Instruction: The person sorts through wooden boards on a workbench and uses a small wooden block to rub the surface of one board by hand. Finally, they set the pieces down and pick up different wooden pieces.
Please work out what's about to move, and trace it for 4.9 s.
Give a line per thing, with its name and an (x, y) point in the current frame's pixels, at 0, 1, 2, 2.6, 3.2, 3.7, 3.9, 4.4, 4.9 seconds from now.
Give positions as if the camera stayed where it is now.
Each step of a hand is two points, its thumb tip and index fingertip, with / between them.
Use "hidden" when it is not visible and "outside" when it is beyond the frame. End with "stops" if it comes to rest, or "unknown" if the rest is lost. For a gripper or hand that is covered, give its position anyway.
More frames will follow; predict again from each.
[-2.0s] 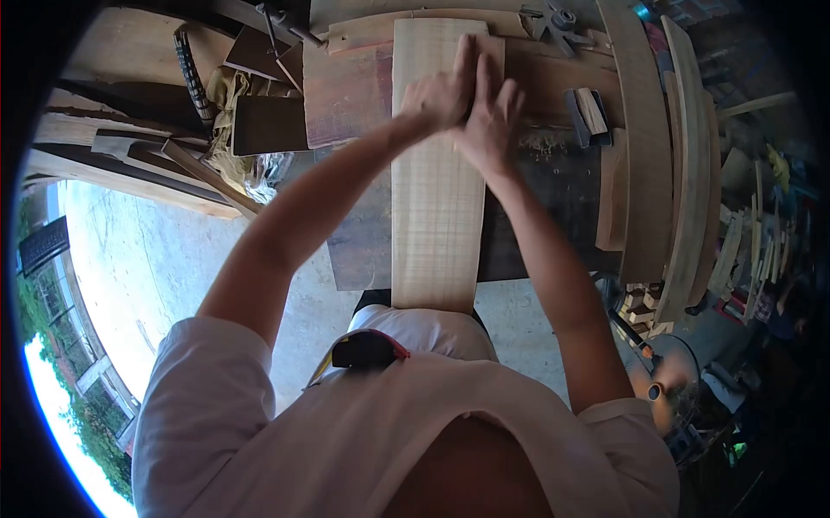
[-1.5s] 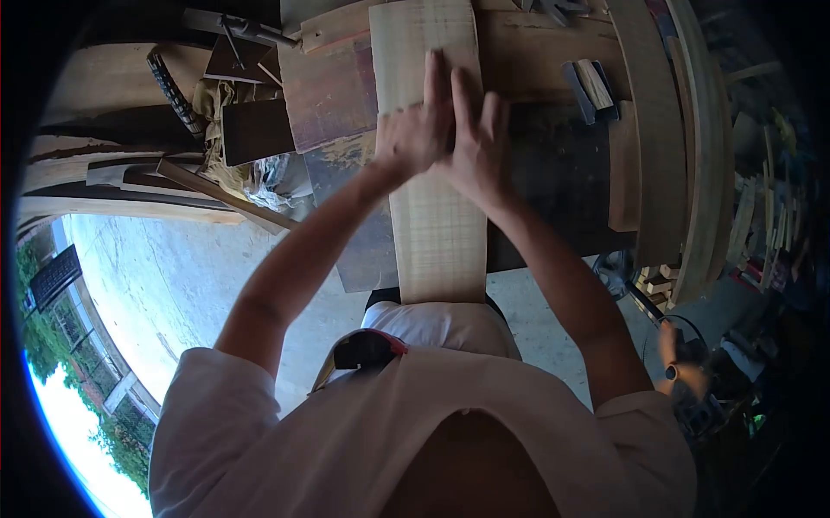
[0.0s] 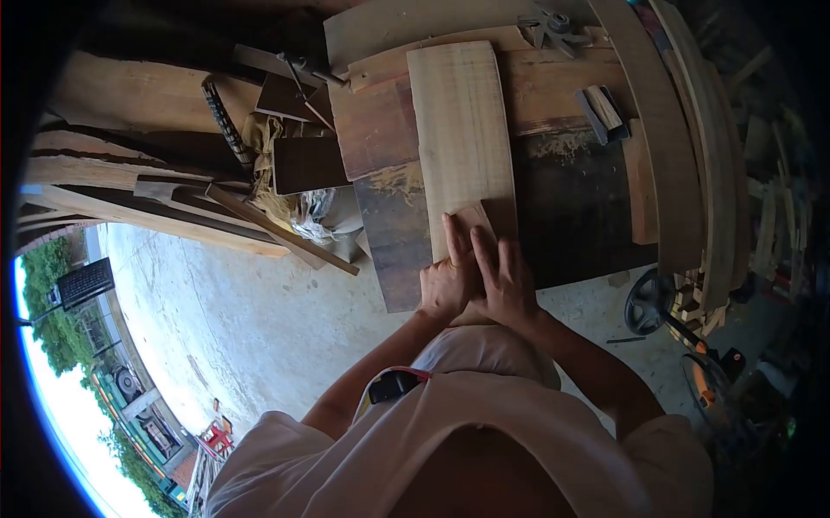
wide pale wooden board: (464, 168) (464, 168) (464, 168) (464, 168) (471, 189) (499, 239) (485, 258) (472, 196) (467, 200)
small reddish wooden block: (477, 241) (487, 167) (493, 60) (544, 224) (576, 230) stops
left hand: (471, 268)/(440, 218) (486, 180)/(456, 128) (491, 52)/(462, 20) (512, 248)/(490, 195) (465, 291)/(448, 263) (536, 323)/(534, 301) (497, 331)/(501, 311) (461, 269)/(458, 252) (463, 305)/(453, 311)
right hand: (474, 286)/(479, 230) (479, 214)/(499, 143) (472, 80)/(496, 33) (532, 258)/(562, 212) (489, 314)/(499, 304) (520, 398)/(537, 392) (521, 381)/(549, 358) (504, 304)/(529, 283) (501, 302)/(532, 275)

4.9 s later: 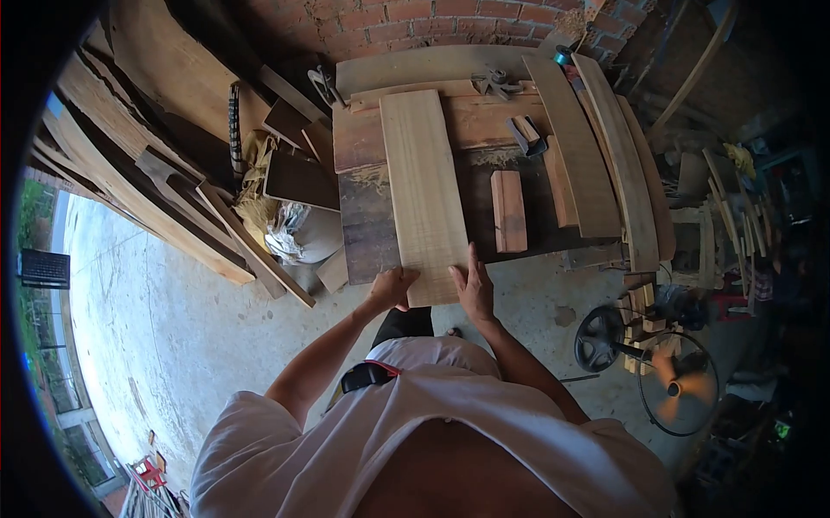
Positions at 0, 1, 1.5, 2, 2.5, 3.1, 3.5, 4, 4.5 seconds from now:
wide pale wooden board: (424, 192) (413, 172) stops
small reddish wooden block: (508, 211) (431, 210) (424, 81) (416, 199) (391, 115) (424, 88) (417, 206) (385, 92) (398, 206)
left hand: (417, 271)/(407, 285) (434, 219)/(404, 196) (424, 81)/(406, 60) (419, 211)/(394, 182) (392, 123)/(370, 103) (419, 88)/(406, 66) (416, 222)/(396, 189) (380, 94)/(371, 72) (402, 231)/(376, 202)
right hand: (450, 268)/(475, 243) (433, 248)/(440, 201) (409, 104)/(424, 70) (416, 230)/(417, 185) (383, 150)/(392, 106) (406, 111)/(422, 76) (410, 240)/(419, 194) (369, 100)/(382, 64) (405, 243)/(400, 194)

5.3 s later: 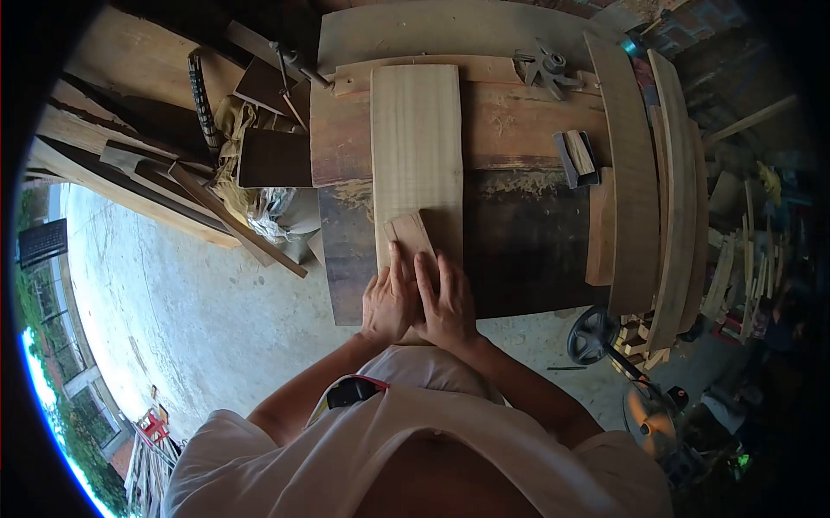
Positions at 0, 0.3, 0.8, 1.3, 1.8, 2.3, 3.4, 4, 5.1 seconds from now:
small reddish wooden block: (415, 251) (401, 88) (442, 239) (454, 90) (407, 170) (409, 202) (401, 259) (410, 162) (445, 247)
left hand: (417, 287)/(393, 243) (395, 108)/(375, 73) (439, 271)/(418, 224) (449, 109)/(428, 63) (410, 200)/(381, 159) (412, 233)/(380, 193) (407, 295)/(374, 259) (408, 196)/(387, 151) (438, 279)/(423, 234)
right hand: (414, 307)/(423, 258) (384, 131)/(405, 79) (430, 287)/(450, 238) (424, 134)/(457, 83) (403, 222)/(413, 164) (407, 253)/(413, 201) (408, 304)/(403, 261) (405, 225)/(419, 160) (431, 295)/(455, 251)

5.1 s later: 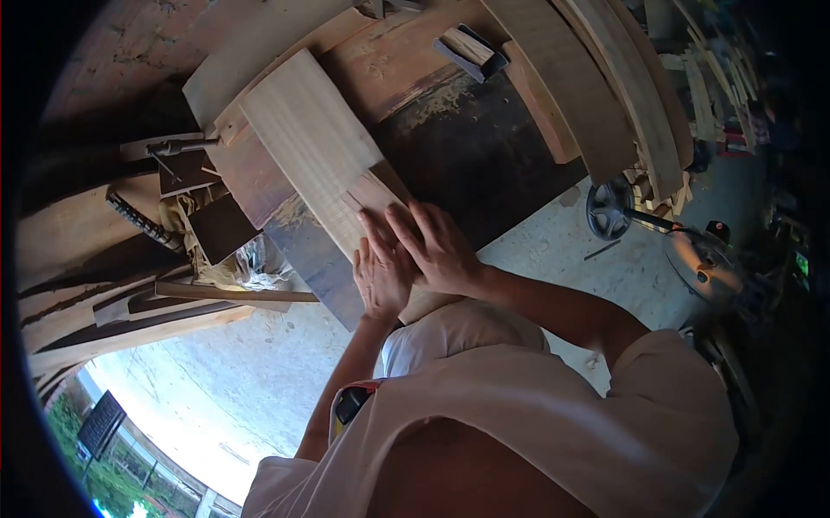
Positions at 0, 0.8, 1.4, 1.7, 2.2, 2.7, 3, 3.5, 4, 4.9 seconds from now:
wide pale wooden board: (344, 181) (344, 181) (358, 178) (370, 183) (391, 227) (416, 193) (397, 204) (383, 183) (360, 178) (354, 177)
small reddish wooden block: (393, 210) (423, 237) (513, 138) (512, 142) (512, 142) (512, 142) (512, 142) (512, 142) (512, 142) (403, 230)
left hand: (401, 243)/(360, 213) (442, 286)/(400, 252) (405, 309)/(393, 301) (430, 311)/(433, 308) (409, 361)/(437, 310) (506, 320)/(435, 267) (461, 318)/(423, 271) (408, 273)/(394, 241) (375, 253)/(354, 256) (409, 247)/(360, 230)
right hand: (404, 262)/(394, 211) (445, 291)/(434, 247) (496, 221)/(498, 189) (458, 275)/(464, 250) (499, 319)/(485, 320) (502, 311)/(495, 323) (505, 297)/(492, 313) (487, 293)/(490, 273) (446, 279)/(471, 263) (425, 276)/(407, 235)

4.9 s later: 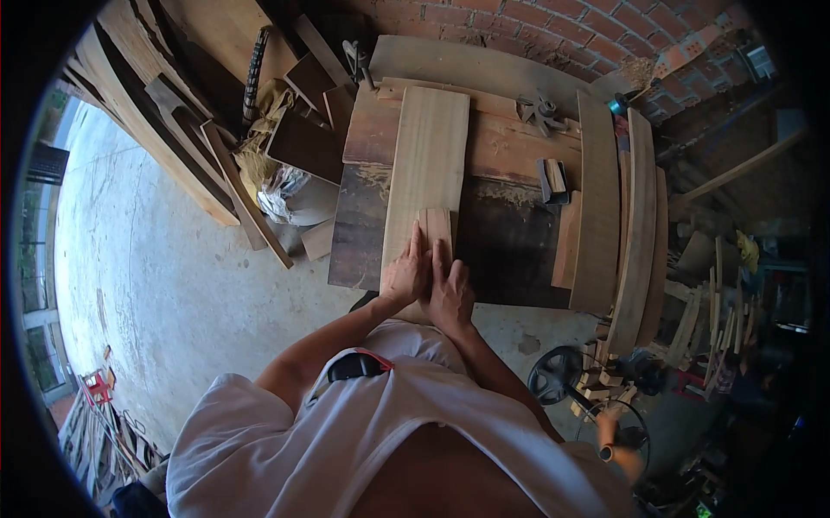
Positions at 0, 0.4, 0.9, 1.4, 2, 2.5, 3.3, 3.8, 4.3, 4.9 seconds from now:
small reddish wooden block: (433, 246) (446, 112) (432, 241) (471, 103) (456, 143) (425, 205) (427, 211) (416, 87) (414, 251) (419, 147)
left hand: (435, 255)/(413, 221) (440, 118)/(424, 88) (429, 243)/(409, 206) (464, 101)/(455, 75) (448, 144)/(438, 108) (420, 213)/(407, 174) (423, 220)/(407, 182) (414, 86)/(401, 64) (417, 271)/(391, 231) (419, 153)/(402, 122)
right hand: (426, 283)/(444, 243) (427, 140)/(448, 101) (419, 278)/(437, 226) (448, 130)/(474, 92) (430, 168)/(462, 126) (404, 242)/(434, 190) (408, 243)/(434, 192) (399, 106)/(424, 70) (413, 282)/(423, 229) (403, 174)/(432, 131)

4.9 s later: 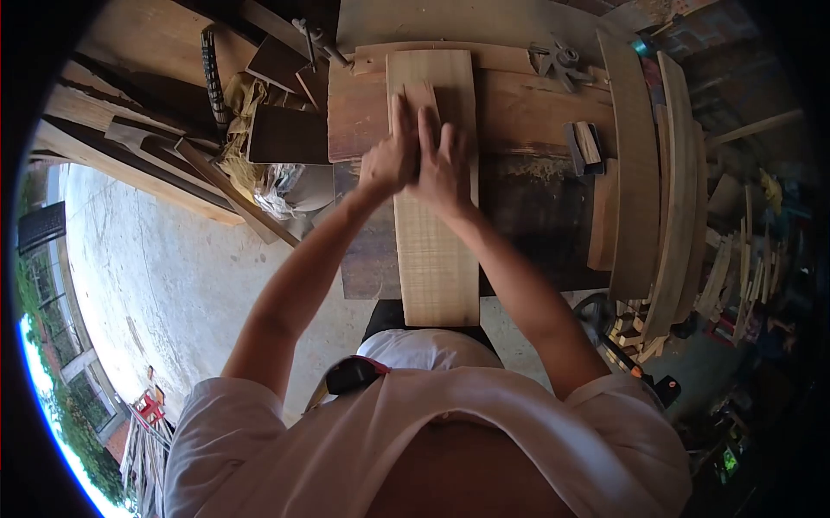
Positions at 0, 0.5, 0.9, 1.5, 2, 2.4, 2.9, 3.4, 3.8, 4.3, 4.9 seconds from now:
wide pale wooden board: (436, 181) (437, 193) (450, 201) (532, 217) (647, 249) (639, 239) (623, 238) (629, 230) (629, 230) (631, 224) (632, 223)
small reddish wooden block: (418, 123) (551, 222) (550, 230) stops
left hand: (419, 138)/(390, 101) (424, 250)/(390, 220) (443, 240)/(428, 225) (539, 296)/(536, 279) (519, 329)/(526, 300) (472, 297)/(479, 279) (419, 290)/(427, 272) (485, 296)/(494, 279) (548, 302)/(549, 282) (612, 269)/(599, 251) (616, 262)/(601, 245)
right hand: (404, 169)/(429, 111) (532, 264)/(570, 240) (481, 303)/(512, 282) (547, 315)/(526, 300) (661, 317)/(658, 316) (665, 310)/(676, 305) (646, 309)/(664, 301) (655, 314)/(678, 318) (676, 310)/(697, 305) (695, 262)/(692, 257) (698, 248)/(699, 243)

